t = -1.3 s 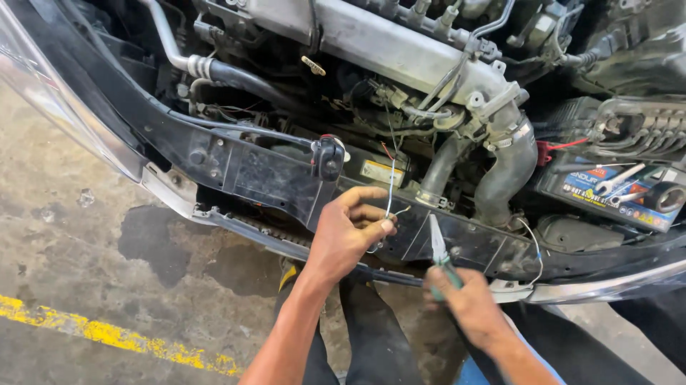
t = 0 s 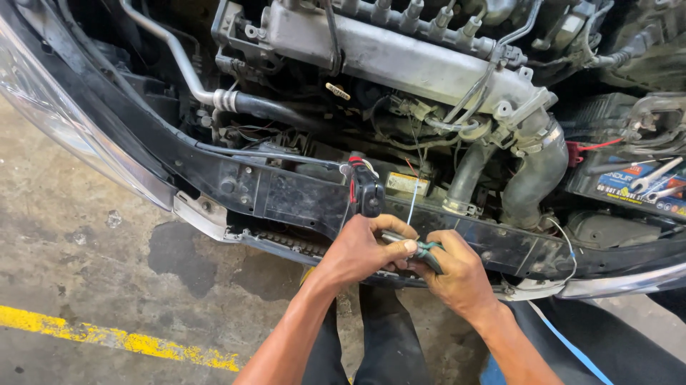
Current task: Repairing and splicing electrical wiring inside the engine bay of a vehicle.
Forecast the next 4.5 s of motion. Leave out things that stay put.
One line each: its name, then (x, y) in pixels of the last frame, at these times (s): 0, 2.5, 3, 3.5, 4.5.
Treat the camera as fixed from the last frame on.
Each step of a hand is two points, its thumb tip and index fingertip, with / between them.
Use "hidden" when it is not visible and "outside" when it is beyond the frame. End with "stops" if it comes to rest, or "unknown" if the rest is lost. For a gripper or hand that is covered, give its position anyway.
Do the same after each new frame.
needle-nose pliers with teal handles: (420, 250) hidden hidden (463, 307) (458, 295)
small electrical connector with white wire: (407, 242) (432, 227) (419, 219) (432, 241) (426, 243)
left hand: (412, 249)/(412, 239) (426, 223)/(428, 199) (405, 216)/(413, 200) (417, 232)/(427, 228) (418, 234)/(426, 233)

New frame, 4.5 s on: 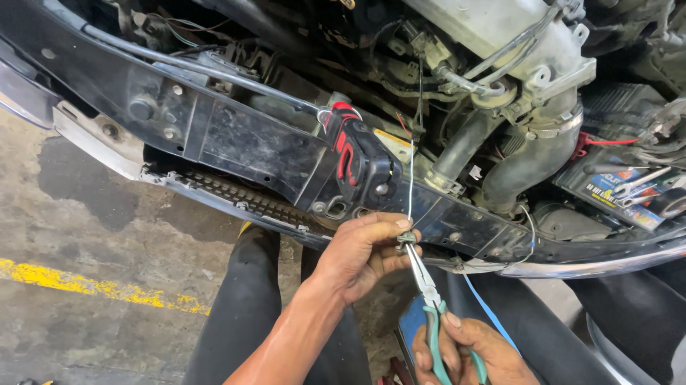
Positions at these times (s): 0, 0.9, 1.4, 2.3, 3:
needle-nose pliers with teal handles: (432, 302) (428, 301) (423, 296) (398, 310) (417, 293)
small electrical connector with white wire: (407, 235) (403, 235) (396, 233) (393, 217) (397, 227)
left hand: (401, 224)/(408, 222) (398, 222)/(405, 223) (392, 218)/(401, 210) (389, 195)/(391, 188) (392, 214)/(401, 218)
right hand: (454, 313)/(459, 359) (448, 309)/(451, 361) (441, 304)/(442, 350) (404, 322)/(398, 357) (429, 301)/(409, 351)

